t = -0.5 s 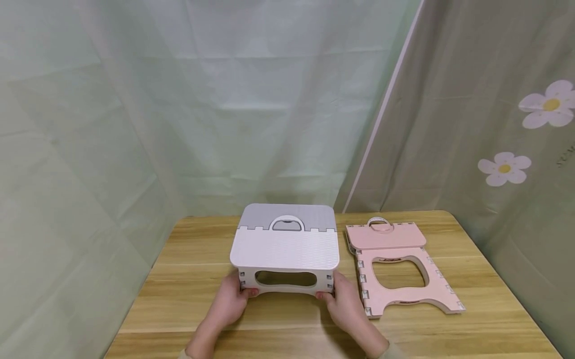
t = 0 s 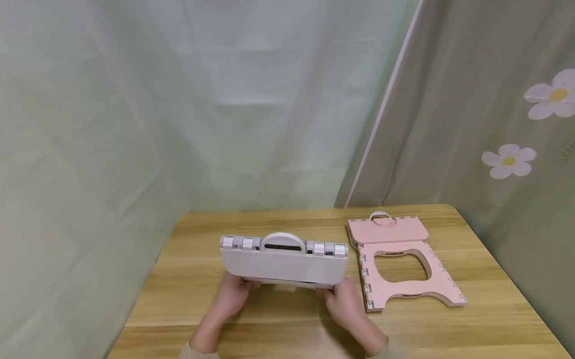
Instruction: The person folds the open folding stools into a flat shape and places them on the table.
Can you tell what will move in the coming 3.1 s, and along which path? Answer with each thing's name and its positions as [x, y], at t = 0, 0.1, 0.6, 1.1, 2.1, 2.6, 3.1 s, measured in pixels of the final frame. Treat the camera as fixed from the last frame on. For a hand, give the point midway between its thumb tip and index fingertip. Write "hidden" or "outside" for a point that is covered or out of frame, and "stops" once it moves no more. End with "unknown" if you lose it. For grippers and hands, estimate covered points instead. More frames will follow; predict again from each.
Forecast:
white folding stool: [284, 263] [283, 257] [287, 247] [286, 253] [285, 252] [286, 248] hidden
right hand: [308, 288] [307, 287] [310, 281] [313, 278] stops

